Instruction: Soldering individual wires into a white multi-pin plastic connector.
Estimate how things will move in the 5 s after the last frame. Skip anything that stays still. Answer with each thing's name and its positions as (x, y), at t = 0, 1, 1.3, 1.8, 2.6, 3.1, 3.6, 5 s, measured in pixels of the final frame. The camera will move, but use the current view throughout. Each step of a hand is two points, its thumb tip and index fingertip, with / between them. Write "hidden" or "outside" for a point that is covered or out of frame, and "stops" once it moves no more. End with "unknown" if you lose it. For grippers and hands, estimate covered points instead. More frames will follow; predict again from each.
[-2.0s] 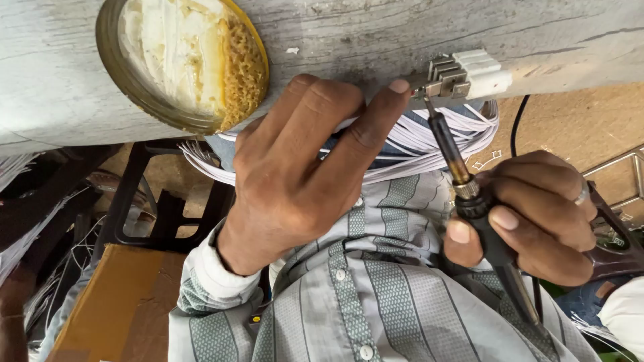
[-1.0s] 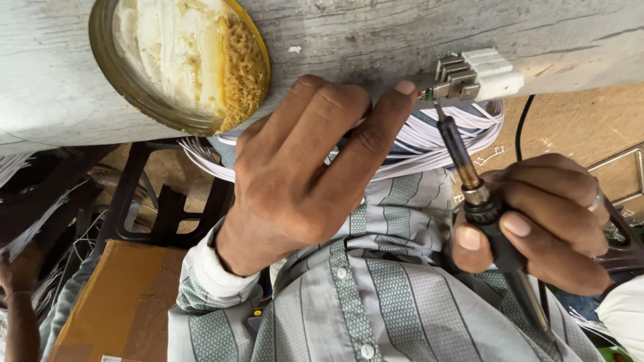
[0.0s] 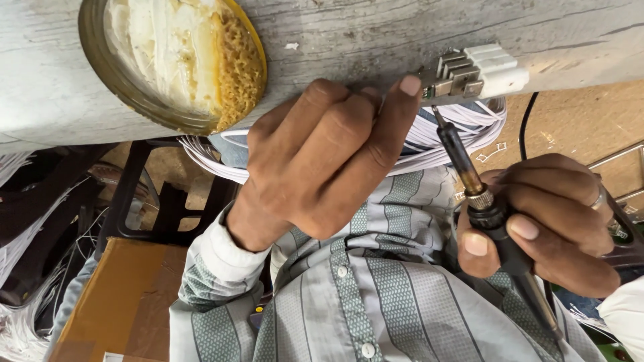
black soldering iron: (488, 215) (492, 210) (484, 204) (487, 205) (607, 141) (550, 196) (544, 208) (468, 203)
left hand: (368, 113)/(409, 82) (371, 110)/(404, 80) (381, 126)/(417, 93) (380, 121)/(417, 90) (381, 119)/(408, 84) (380, 126)/(415, 96) (381, 131)/(415, 95) (383, 146)/(399, 93)
right hand: (461, 231)/(531, 229) (468, 220)/(537, 224) (452, 216)/(528, 215) (449, 215)/(526, 216) outside/(570, 171) (587, 241)/(567, 194) (568, 241)/(544, 208) (427, 204)/(505, 214)

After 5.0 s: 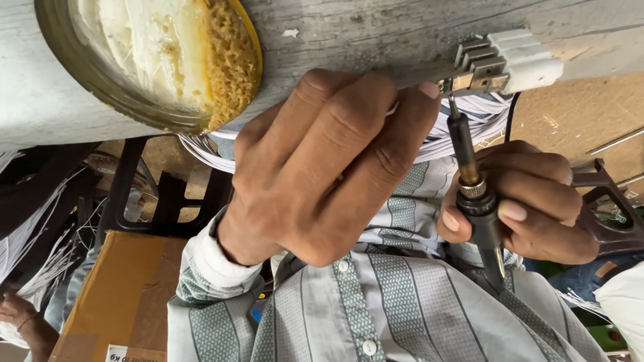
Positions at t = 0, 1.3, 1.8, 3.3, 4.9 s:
black soldering iron: (477, 201) (622, 178) (508, 205) (556, 120) hidden
single white cable: (390, 111) (396, 114) (376, 120) (272, 129) hidden
small metal USB plug: (459, 83) (459, 83) (459, 83) (450, 217) hidden
left hand: (388, 144)/(406, 85) (380, 129)/(407, 78) (391, 127)/(423, 80) (413, 257)/(424, 263) outside
right hand: (433, 202)/(518, 213) (627, 232)/(590, 161) (463, 200)/(526, 184) (496, 149)/(478, 153) unknown

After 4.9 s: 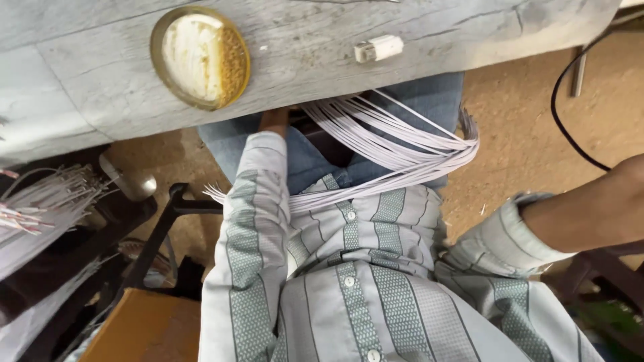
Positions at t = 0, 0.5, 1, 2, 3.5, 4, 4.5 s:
black soldering iron: hidden hidden outside (551, 115) hidden hidden hidden
single white cable: hidden (284, 164) (382, 155) (382, 170) (245, 218) (224, 252) (236, 179)
red-handled wire cutters: hidden hidden hidden hidden hidden (480, 197) (385, 160)
small metal USB plug: hidden hidden (470, 133) (470, 166) hidden hidden hidden
left hand: (296, 84)/(293, 69) (277, 102)/(274, 85) (363, 165)/(375, 165) (359, 181)/(375, 166) (239, 228)/(239, 223) (182, 259)/(180, 244) (335, 158)/(328, 153)

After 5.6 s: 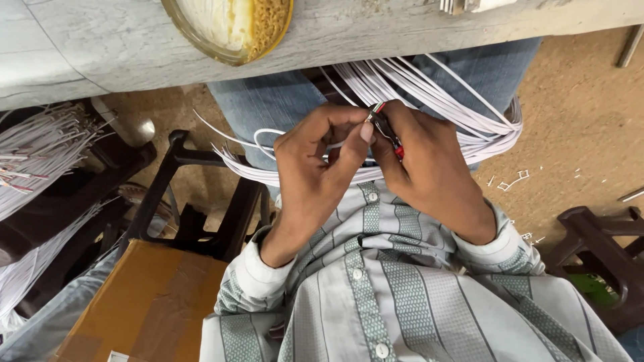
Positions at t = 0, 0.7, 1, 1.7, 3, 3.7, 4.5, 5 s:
single white cable: (260, 139) (254, 142) (280, 140) (280, 112) (319, 78) (301, 99) (304, 85) (314, 97)
red-handled wire cutters: (387, 131) (388, 131) (372, 139) hidden hidden hidden hidden hidden
left hand: (365, 128)/(363, 117) (367, 126)/(362, 115) (357, 144)/(371, 162) (382, 137)/(393, 116) (381, 140)/(366, 111) (392, 146)/(380, 109) (379, 142)/(372, 127) unknown
right hand: (377, 135)/(381, 117) (382, 132)/(383, 122) (367, 145)/(367, 134) (552, 119)/(543, 107) (405, 148)/(410, 135) (417, 145)/(415, 135) (403, 148)/(405, 141) (484, 137)/(478, 125)

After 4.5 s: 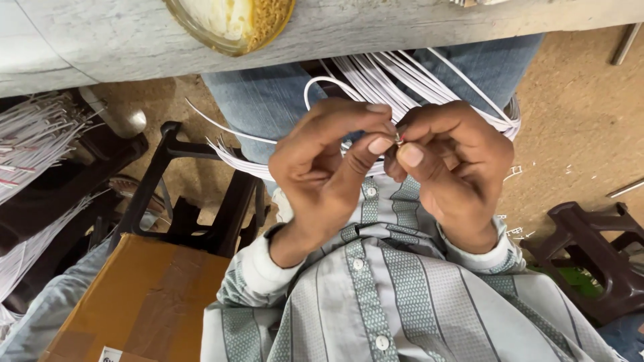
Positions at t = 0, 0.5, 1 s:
single white cable: (312, 82) (321, 95) (327, 100)
right hand: (409, 149)/(411, 142) (492, 140)/(486, 128) (535, 103)/(525, 103)

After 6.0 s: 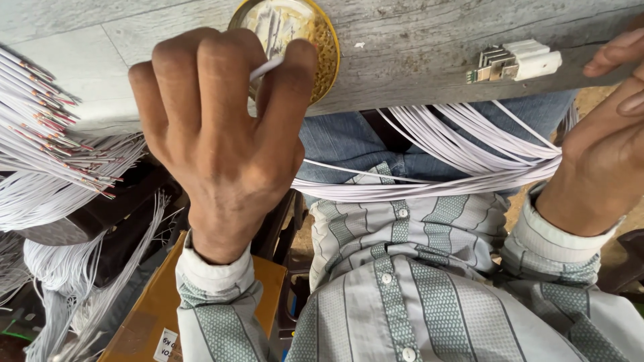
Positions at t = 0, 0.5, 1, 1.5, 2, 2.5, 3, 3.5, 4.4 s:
black soldering iron: hidden hidden hidden outside outside outside (598, 242) (544, 218) (526, 223)
single white cable: (266, 68) (365, 178) (306, 161) (301, 162) (304, 159) (304, 158) (392, 124) (400, 119) (392, 116)
left hand: (248, 73)/(287, 45) (381, 158)/(387, 159) (441, 121)/(427, 121) (439, 117)/(420, 120) (434, 118)/(419, 125) (443, 117)/(425, 122) (438, 116)/(458, 95) (430, 114)/(459, 91) (438, 111)/(455, 89)

